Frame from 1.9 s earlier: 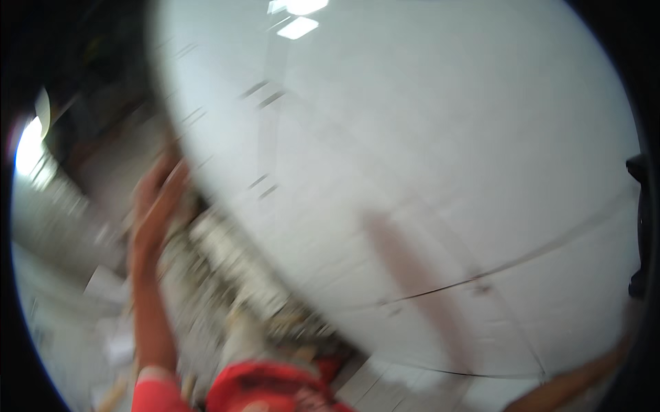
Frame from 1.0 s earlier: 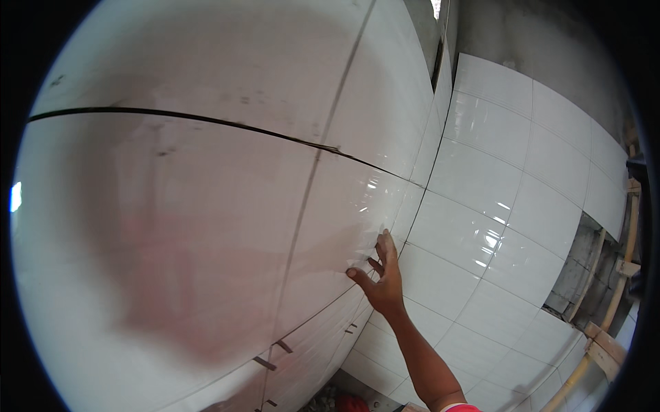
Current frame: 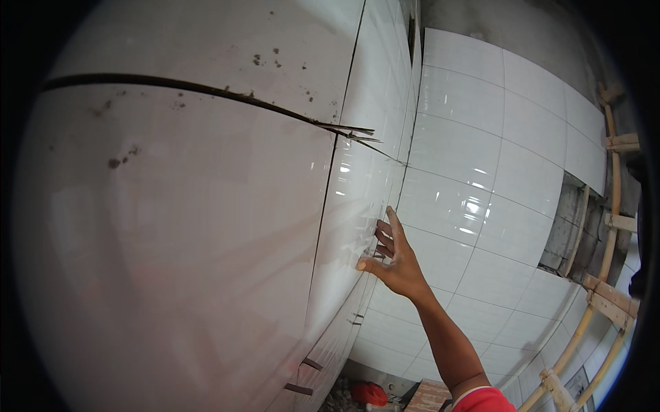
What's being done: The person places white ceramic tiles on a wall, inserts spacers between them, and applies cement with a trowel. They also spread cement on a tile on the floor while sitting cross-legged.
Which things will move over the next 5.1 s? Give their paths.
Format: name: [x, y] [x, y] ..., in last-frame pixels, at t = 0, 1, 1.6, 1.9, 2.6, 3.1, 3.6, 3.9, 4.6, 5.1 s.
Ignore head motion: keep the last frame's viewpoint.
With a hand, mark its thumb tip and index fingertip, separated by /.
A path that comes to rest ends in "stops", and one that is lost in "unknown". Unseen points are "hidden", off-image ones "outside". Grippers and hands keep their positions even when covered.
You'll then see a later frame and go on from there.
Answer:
right hand: [354, 266]/[392, 209] [352, 268]/[391, 212] [354, 269]/[390, 211] [354, 268]/[391, 211] [360, 300]/[372, 253] outside/[394, 409] outside outside outside outside

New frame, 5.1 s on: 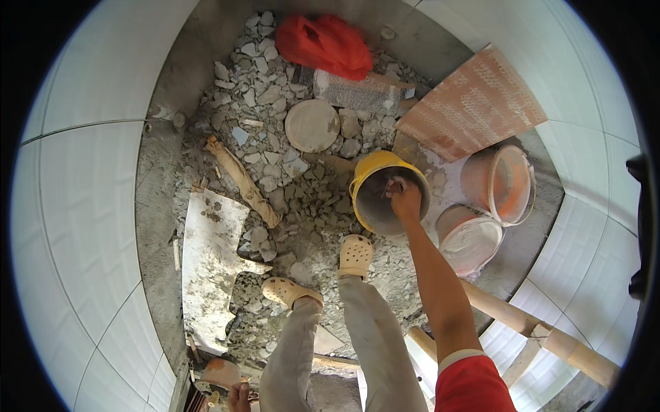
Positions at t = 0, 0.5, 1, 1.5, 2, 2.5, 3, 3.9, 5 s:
small flat tile spacer: [392, 186] [432, 229] [420, 221] outside hidden hidden hidden hidden hidden
left hand: [243, 385]/[247, 381] [327, 336]/[322, 320] [350, 334]/[341, 328] [341, 408]/[331, 386] unknown
right hand: [390, 183]/[390, 178] [421, 220]/[417, 205] [409, 215]/[405, 208] [374, 401]/[372, 395] unknown

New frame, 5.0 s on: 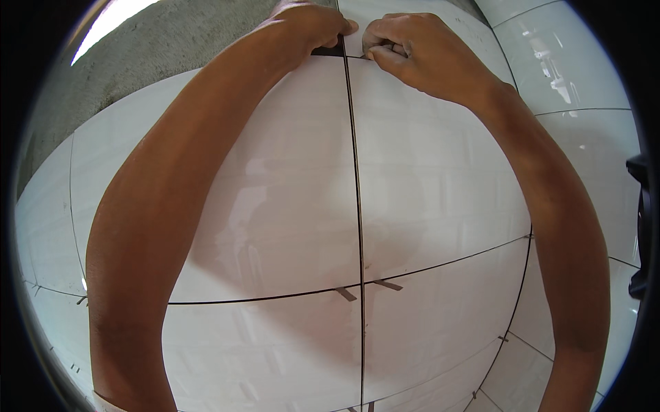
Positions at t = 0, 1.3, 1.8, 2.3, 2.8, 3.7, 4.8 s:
small flat tile spacer: [365, 57] hidden hidden hidden hidden [405, 25] [405, 25]
left hand: [349, 29]/[332, 38] outside outside outside outside outside [474, 11]/[472, 4]
right hand: [374, 50]/[383, 50] outside unknown

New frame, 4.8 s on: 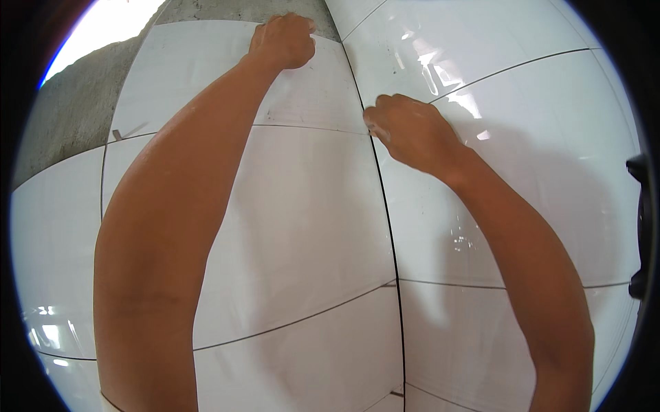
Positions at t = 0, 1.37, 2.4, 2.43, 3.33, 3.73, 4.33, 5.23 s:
small flat tile spacer: hidden [350, 129] [348, 131] [348, 131] [350, 126] [361, 125] [376, 114] [368, 106]
left hand: [303, 38]/[306, 30] [318, 25]/[285, 14] [318, 28]/[289, 16] [318, 30]/[291, 18] [316, 116]/[314, 112] [332, 113]/[333, 111] [350, 92]/[369, 85] [349, 98]/[370, 92]
right hand: [386, 123]/[381, 124] [357, 122]/[367, 120] [364, 125]/[369, 128] [366, 125]/[369, 129] [364, 122]/[353, 115] [374, 123]/[364, 114] [385, 110]/[385, 107] [376, 108]/[374, 100]

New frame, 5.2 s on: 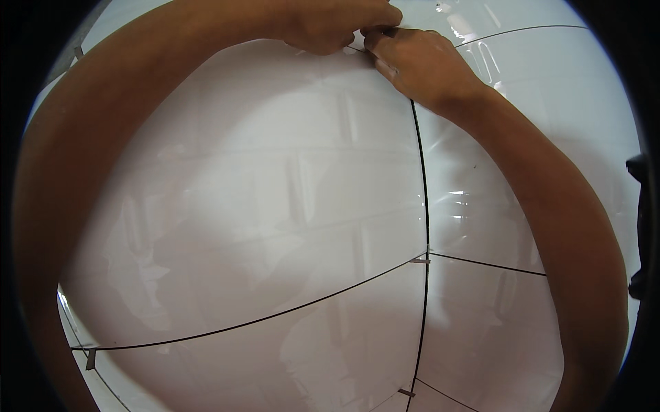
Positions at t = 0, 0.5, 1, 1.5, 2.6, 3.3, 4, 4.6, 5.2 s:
small flat tile spacer: [368, 54] [370, 52] [371, 48] [368, 46] [394, 42] [402, 46] [404, 40] hidden hidden
left hand: [345, 33]/[373, 29] [343, 28]/[368, 27] [351, 27]/[375, 23] [353, 32]/[370, 22] [403, 36]/[417, 20] [390, 24]/[409, 15] outside outside [372, 2]/outside
right hand: [378, 56]/[377, 48] [385, 54]/[380, 44] [381, 52]/[379, 39] [378, 51]/[376, 36] [416, 47]/[411, 49] [427, 46]/[419, 47] [424, 38]/[422, 40] [415, 48]/[415, 47] [419, 43]/[421, 45]

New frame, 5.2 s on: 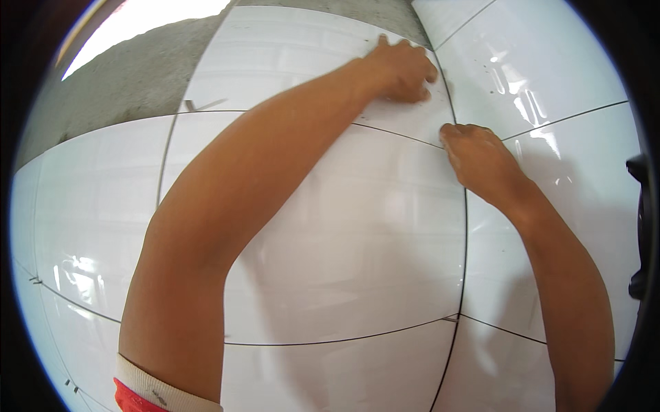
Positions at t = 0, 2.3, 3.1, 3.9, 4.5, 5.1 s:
right hand: [457, 142]/[458, 143] outside unknown

